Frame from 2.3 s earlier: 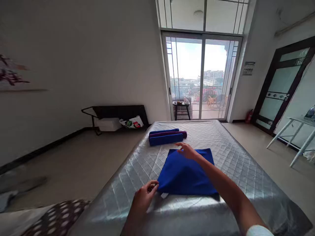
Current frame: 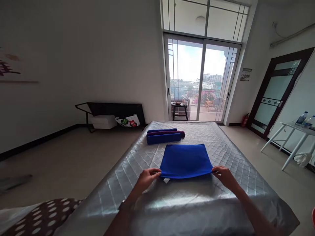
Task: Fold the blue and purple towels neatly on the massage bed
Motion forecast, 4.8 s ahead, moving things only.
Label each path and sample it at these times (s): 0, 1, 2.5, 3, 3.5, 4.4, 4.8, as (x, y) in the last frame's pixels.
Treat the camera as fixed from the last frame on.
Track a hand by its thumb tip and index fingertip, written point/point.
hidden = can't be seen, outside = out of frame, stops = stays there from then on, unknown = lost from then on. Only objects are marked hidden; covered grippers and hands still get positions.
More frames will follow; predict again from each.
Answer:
blue towel with white tag: (186, 161) (186, 171) stops
left hand: (162, 171)/(161, 171) (156, 190)/(158, 191) (171, 156)/(166, 151) (185, 160)/(184, 155) (171, 155)/(167, 151) (175, 169)/(171, 162) (171, 172)/(165, 164)
right hand: (211, 168)/(211, 163) (198, 152)/(200, 147) (198, 154)/(201, 149) (198, 153)/(201, 148) (199, 155)/(201, 150) (199, 161)/(202, 154) (202, 171)/(204, 162)

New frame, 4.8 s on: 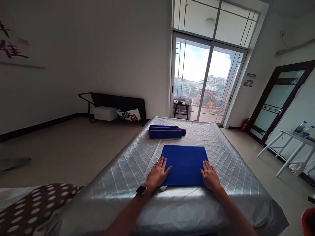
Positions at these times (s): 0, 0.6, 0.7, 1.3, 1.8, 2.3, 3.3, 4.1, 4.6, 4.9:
left hand: (170, 167)/(165, 159) (197, 173)/(194, 164) (188, 173)/(186, 164) (163, 178)/(164, 168) (182, 172)/(180, 163) (173, 175)/(171, 165) (200, 162)/(199, 157) (171, 151)/(168, 147) (160, 185)/(160, 187) (161, 185)/(160, 186)
right hand: (200, 168)/(202, 160) (200, 172)/(202, 163) (200, 172)/(202, 163) (202, 175)/(204, 166) (202, 176)/(204, 167) (202, 176)/(204, 168) (197, 152)/(198, 146) (198, 152)/(200, 147) (213, 184)/(208, 183) (213, 182)/(209, 183)

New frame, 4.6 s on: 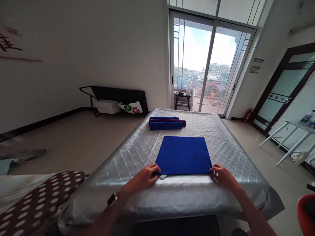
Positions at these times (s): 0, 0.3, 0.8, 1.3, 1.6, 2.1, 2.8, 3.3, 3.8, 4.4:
blue towel with white tag: (184, 155) (184, 155) (186, 152) (202, 160) (204, 135) (202, 119) (203, 123) stops
blue towel with white tag: (165, 125) (165, 125) (165, 125) (165, 125) (165, 125) (165, 125) (166, 125) (186, 139) (192, 164) (193, 166)
left hand: (160, 174)/(161, 175) (160, 173)/(160, 174) (158, 166)/(160, 165) (169, 139)/(171, 140) (186, 113)/(186, 113) (190, 123)/(192, 124) (166, 128)/(168, 122) (184, 132)/(184, 135) (192, 181)/(189, 172) (193, 184)/(191, 179)
right hand: (211, 172)/(207, 172) (212, 171)/(208, 172) (216, 160)/(211, 159) (241, 136)/(236, 135) (225, 113)/(224, 115) (217, 123)/(216, 123) (234, 153)/(232, 154) (192, 162)/(193, 155) (193, 176)/(193, 172) (196, 177)/(193, 174)

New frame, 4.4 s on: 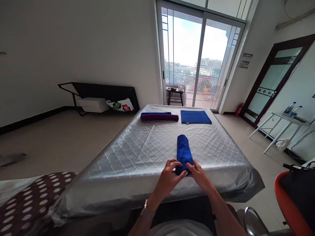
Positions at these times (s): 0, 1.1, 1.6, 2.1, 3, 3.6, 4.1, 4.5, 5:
blue towel with white tag: (184, 154) (187, 160) (178, 155) (175, 162) (173, 141) (174, 147) stops
left hand: (184, 170)/(183, 166) (180, 162)/(183, 159) (111, 127)/(112, 124) (106, 124)/(107, 125) (129, 155)/(130, 155) (126, 163)/(128, 163) (129, 157)/(130, 154) (145, 136)/(145, 132) (147, 136)/(144, 131)
right hand: (187, 163)/(184, 162) (191, 165)/(190, 157) (235, 151)/(232, 149) (251, 152)/(250, 152) (222, 150)/(218, 150) (226, 158)/(223, 158) (219, 145)/(217, 146) (207, 135)/(208, 132) (207, 133)/(208, 131)

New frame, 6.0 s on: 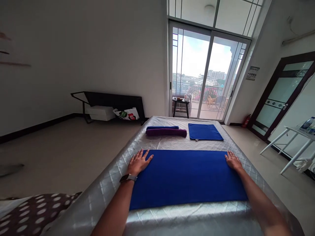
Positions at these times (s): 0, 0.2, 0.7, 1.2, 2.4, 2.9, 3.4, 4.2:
left hand: (152, 155)/(147, 149) (151, 156)/(147, 150) (150, 156)/(148, 150) (151, 155)/(148, 149) (148, 166)/(147, 157) (145, 183)/(146, 170) (143, 184)/(145, 171) (138, 171)/(135, 165)
right hand: (227, 155)/(228, 150) (216, 152)/(217, 147) (198, 159)/(198, 154) (227, 153)/(228, 150) (229, 162)/(233, 157) (197, 166)/(199, 157) (217, 175)/(222, 166) (224, 166)/(226, 159)

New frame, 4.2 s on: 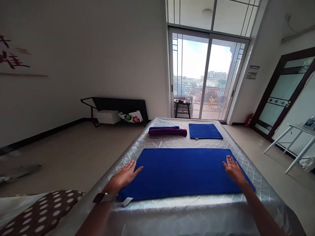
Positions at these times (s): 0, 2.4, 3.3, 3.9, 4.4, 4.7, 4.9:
blue towel with white tag: (183, 172) (181, 173) (166, 171) (156, 175) (161, 173) (168, 162) (185, 153)
right hand: (222, 163)/(225, 156) (230, 149)/(227, 148) (172, 135)/(168, 134) (146, 149)/(142, 149) (162, 138)/(161, 138) (195, 124)/(195, 123) (211, 119)/(210, 119)

